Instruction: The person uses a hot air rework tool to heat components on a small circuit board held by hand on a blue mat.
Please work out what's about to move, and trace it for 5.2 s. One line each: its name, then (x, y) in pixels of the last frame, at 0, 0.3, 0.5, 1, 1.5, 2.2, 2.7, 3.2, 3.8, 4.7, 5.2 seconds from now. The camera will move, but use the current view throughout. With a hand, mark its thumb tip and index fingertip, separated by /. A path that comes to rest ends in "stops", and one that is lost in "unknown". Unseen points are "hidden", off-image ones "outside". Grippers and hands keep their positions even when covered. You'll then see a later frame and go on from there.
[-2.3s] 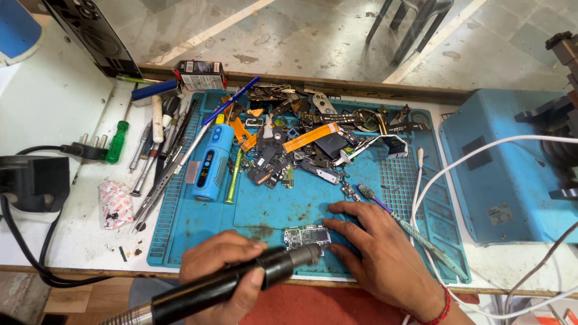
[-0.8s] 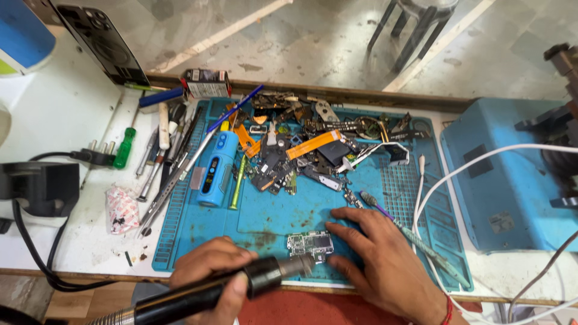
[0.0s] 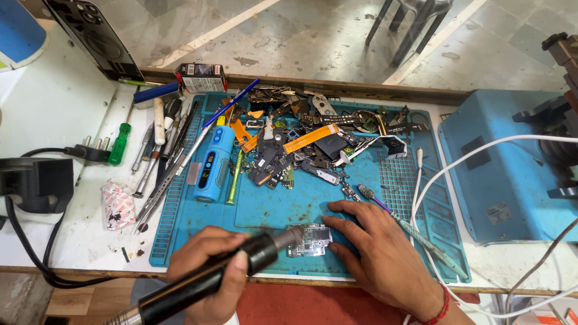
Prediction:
black hot air rework gun: (215, 275) (218, 280) (217, 275) (218, 274) (222, 273) (229, 274) (204, 270) (213, 285) (210, 272) (206, 263) (201, 258)
left hand: (243, 256)/(239, 242) (246, 268)/(242, 250) (246, 259)/(241, 241) (245, 256)/(244, 240) (251, 260)/(248, 241) (256, 260)/(249, 241) (221, 254)/(219, 238) (241, 268)/(238, 255) (235, 257)/(230, 242) (229, 251)/(231, 242) (221, 251)/(224, 238)
right hand: (333, 248)/(328, 220) (333, 247)/(329, 219) (332, 248)/(329, 221) (332, 248)/(330, 222) (334, 249)/(330, 222) (333, 248)/(329, 221) (334, 245)/(330, 218) (326, 251)/(326, 216) (328, 252)/(324, 213) (324, 259)/(322, 223) (326, 259)/(322, 223)

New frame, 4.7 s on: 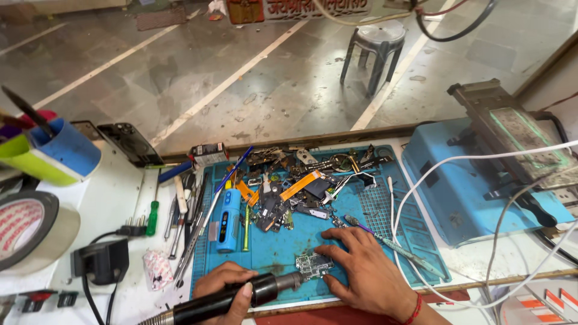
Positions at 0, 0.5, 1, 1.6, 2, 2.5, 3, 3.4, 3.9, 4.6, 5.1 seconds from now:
black hot air rework gun: (232, 299) (228, 295) (229, 294) (222, 291) (228, 305) (225, 290) (222, 297) (230, 302) (232, 301) (231, 292) (230, 293)
left hand: (249, 286)/(250, 278) (243, 287)/(243, 276) (244, 282)/(246, 273) (237, 276)/(240, 270) (247, 295)/(246, 283) (232, 280)/(232, 270) (236, 284)/(237, 274) (246, 297)/(247, 284) (248, 294)/(249, 281) (247, 281)/(245, 270) (250, 282)/(250, 271)

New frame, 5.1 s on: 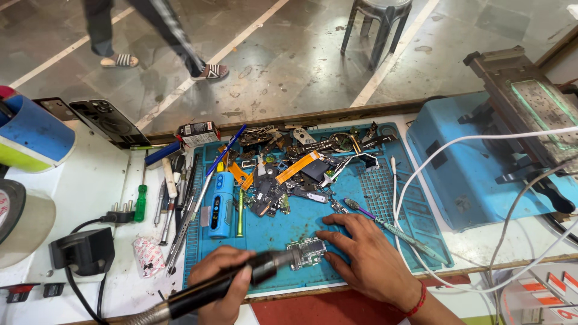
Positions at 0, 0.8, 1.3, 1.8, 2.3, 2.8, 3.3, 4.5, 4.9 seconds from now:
black hot air rework gun: (228, 281) (237, 277) (245, 290) (245, 287) (239, 282) (239, 278) (235, 275) (238, 276) (240, 276)
left hand: (248, 269)/(248, 258) (256, 268)/(252, 255) (263, 288)/(260, 268) (256, 279)/(254, 264) (244, 272)/(244, 259) (255, 270)/(251, 256) (248, 268)/(248, 254) (251, 271)/(249, 256) (256, 275)/(253, 259)

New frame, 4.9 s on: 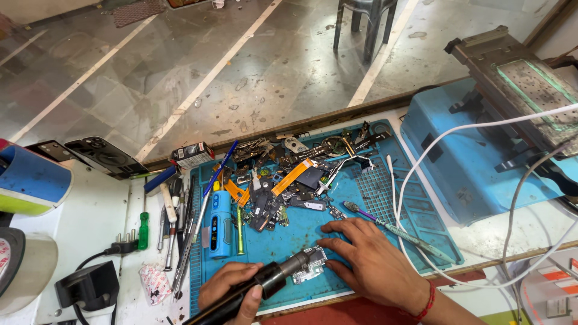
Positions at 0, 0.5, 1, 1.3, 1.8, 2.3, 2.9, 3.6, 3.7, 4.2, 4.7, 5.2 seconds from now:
black hot air rework gun: (245, 293) (243, 296) (244, 300) (234, 305) (234, 300) (235, 299) (238, 306) (240, 299) (241, 303) (240, 296) (241, 303) (240, 307)
left hand: (260, 290)/(256, 274) (255, 289)/(253, 273) (256, 292)/(251, 278) (248, 291)/(244, 278) (248, 292)/(247, 277) (250, 291)/(249, 277) (252, 297)/(251, 280) (258, 291)/(255, 277) (257, 291)/(255, 277) (260, 290)/(256, 276) (257, 297)/(255, 280) (254, 294)/(250, 281)

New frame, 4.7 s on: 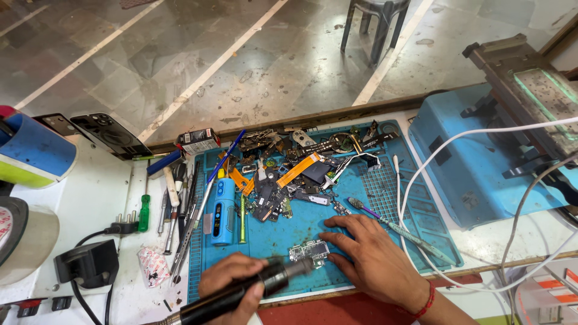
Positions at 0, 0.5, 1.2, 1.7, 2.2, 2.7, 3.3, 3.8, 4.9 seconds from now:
black hot air rework gun: (243, 290) (241, 294) (242, 291) (238, 284) (237, 284) (242, 289) (243, 293) (241, 293) (265, 272)
left hand: (259, 285)/(257, 268) (256, 282)/(253, 269) (258, 280)/(255, 264) (257, 280)/(255, 265) (256, 280)/(254, 265) (259, 282)/(256, 265) (260, 282)/(258, 267) (256, 285)/(253, 270) (247, 273)/(250, 262)

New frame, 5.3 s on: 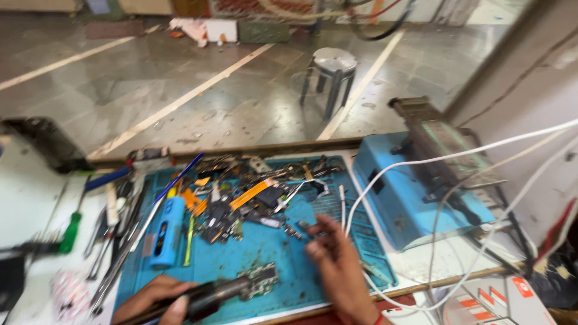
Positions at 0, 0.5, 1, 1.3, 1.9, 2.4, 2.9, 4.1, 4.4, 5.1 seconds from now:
black hot air rework gun: (188, 303) (167, 317) (169, 316) (173, 322) (167, 322) (169, 319) (173, 315) (173, 317) (169, 324) outside
left hand: (183, 291)/(186, 280) (195, 304)/(194, 291) (198, 307)/(194, 292) (198, 316)/(197, 295) (193, 308)/(193, 291) (196, 305)/(196, 290) (201, 307)/(198, 289) (201, 313)/(198, 292) (193, 311)/(191, 295) (199, 320)/(199, 297)
right hand: (307, 250)/(314, 220) (275, 285)/(270, 260) (277, 282)/(271, 259) (277, 280)/(271, 258) (282, 275)/(276, 258) (315, 253)/(308, 258) (278, 284)/(269, 258) stops

